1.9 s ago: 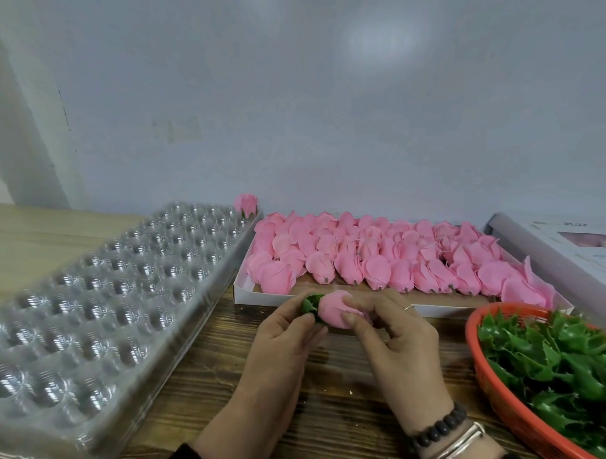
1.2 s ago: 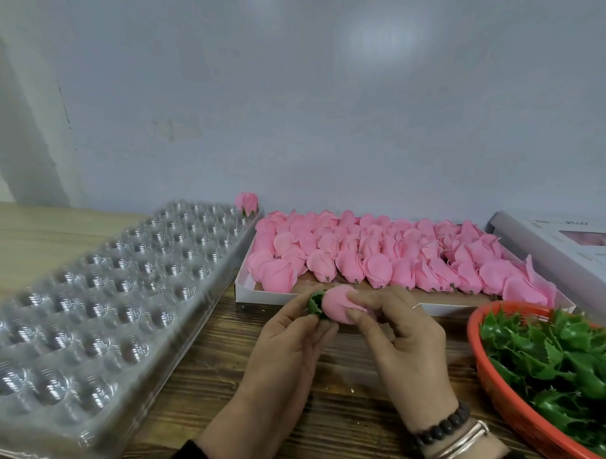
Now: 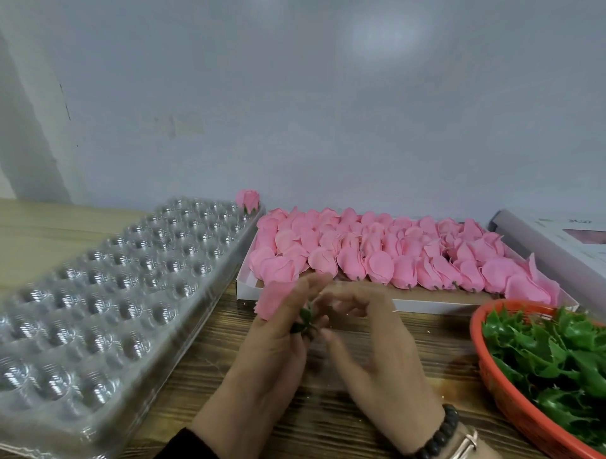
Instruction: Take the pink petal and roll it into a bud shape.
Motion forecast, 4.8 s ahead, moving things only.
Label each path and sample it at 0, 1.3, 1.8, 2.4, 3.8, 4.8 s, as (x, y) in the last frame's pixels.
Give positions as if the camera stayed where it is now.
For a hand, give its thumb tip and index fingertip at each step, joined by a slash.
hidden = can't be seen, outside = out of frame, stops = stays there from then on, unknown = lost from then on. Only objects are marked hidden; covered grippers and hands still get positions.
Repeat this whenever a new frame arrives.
pink rose bud: (276, 300) (289, 311) (292, 302) (323, 322) (331, 341) (291, 305)
green plastic calyx: (305, 322) (321, 326) (318, 329) hidden hidden hidden
left hand: (324, 286)/(331, 281) (328, 294)/(341, 297) (342, 296)/(345, 305) (331, 343)/(344, 309) (358, 370)/(349, 318) (336, 300)/(342, 316)
right hand: (320, 328)/(327, 290) (300, 346)/(312, 319) (299, 340)/(307, 321) (311, 349)/(310, 292) (314, 345)/(309, 346) (308, 329)/(312, 327)

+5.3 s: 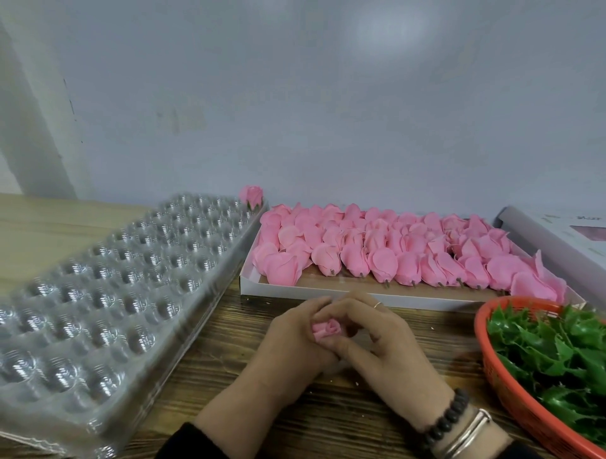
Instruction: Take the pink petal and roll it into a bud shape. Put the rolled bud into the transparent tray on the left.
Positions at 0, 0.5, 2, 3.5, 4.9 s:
pink rose bud: (327, 330) (346, 315) hidden hidden (234, 195)
left hand: (350, 362)/(352, 310) (354, 341)/(338, 305) unknown
right hand: (313, 336)/(308, 324) (351, 308)/(350, 302) unknown

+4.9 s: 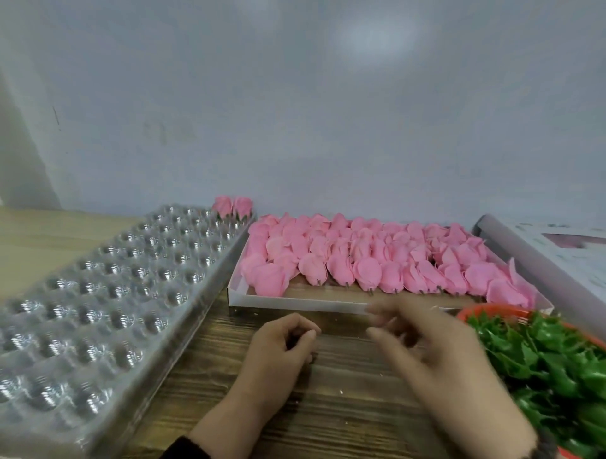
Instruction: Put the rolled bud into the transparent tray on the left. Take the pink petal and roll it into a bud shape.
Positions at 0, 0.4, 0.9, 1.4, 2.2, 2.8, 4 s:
pink rose bud: (271, 280) (271, 280) (265, 274) (311, 267) (303, 324) (313, 335) (333, 360)
left hand: (312, 332)/(323, 336) (303, 321)/(316, 322) (252, 302)/(262, 291) (294, 295)/(282, 281) (341, 333)/(332, 345) (358, 337)/(363, 341) (360, 384)/(325, 280)
right hand: (363, 334)/(360, 324) (311, 290)/(306, 282) (256, 273)/(279, 256) (299, 264)/(314, 250) (355, 337)/(353, 315) (314, 369)/(312, 368) (323, 397)/(314, 347)

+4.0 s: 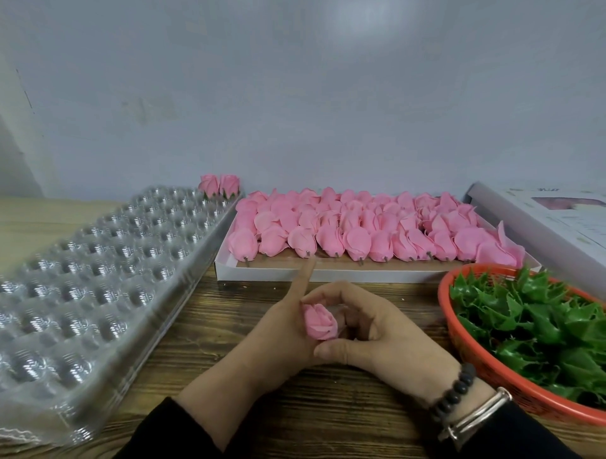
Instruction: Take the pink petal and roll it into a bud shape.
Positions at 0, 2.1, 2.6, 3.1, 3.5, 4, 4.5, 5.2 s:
pink rose bud: (320, 322) hidden (351, 300) (345, 288) (328, 296) (319, 304) (314, 307) (278, 291)
green plastic calyx: hidden hidden (353, 236) (299, 299) (300, 302) (299, 308) (293, 313) (306, 309)

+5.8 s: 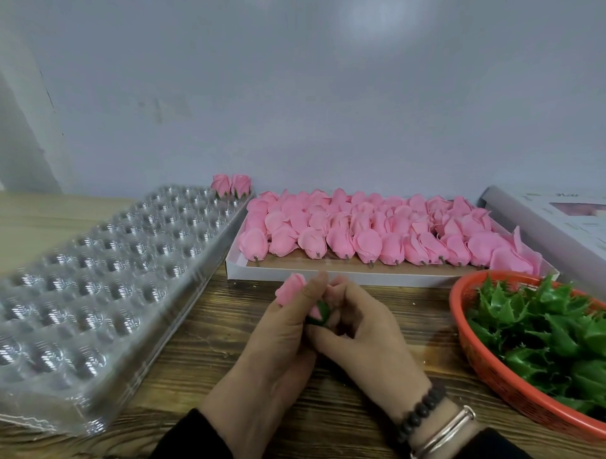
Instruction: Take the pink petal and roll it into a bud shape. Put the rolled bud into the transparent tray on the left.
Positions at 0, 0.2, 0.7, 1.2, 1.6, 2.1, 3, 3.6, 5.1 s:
pink rose bud: (294, 292) (291, 289) (295, 293) (317, 314) (324, 320) (341, 297) (338, 303) (342, 303) hidden
left hand: (328, 278)/(336, 296) (333, 280)/(351, 285) (331, 294)/(330, 306) (339, 330)/(326, 242) (346, 344)/(337, 250) (331, 322)/(318, 295) (344, 320)/(346, 300) (351, 312)/(353, 277) unknown
right hand: (296, 331)/(310, 315) (297, 323)/(304, 317) (322, 306)/(329, 297) (309, 335)/(296, 298) (308, 327)/(312, 319) (344, 298)/(347, 289) (336, 299)/(341, 294) (333, 296)/(336, 300) unknown

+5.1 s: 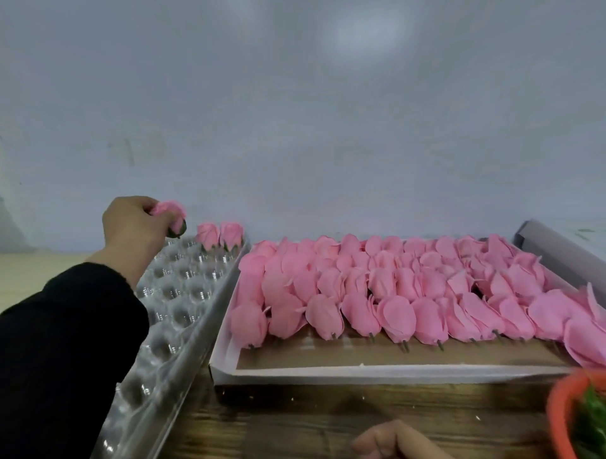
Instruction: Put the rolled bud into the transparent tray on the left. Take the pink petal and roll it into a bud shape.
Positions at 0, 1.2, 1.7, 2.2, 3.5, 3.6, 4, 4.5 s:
pink rose bud: (286, 316) (286, 316) (286, 316) (286, 316) hidden hidden hidden (346, 324)

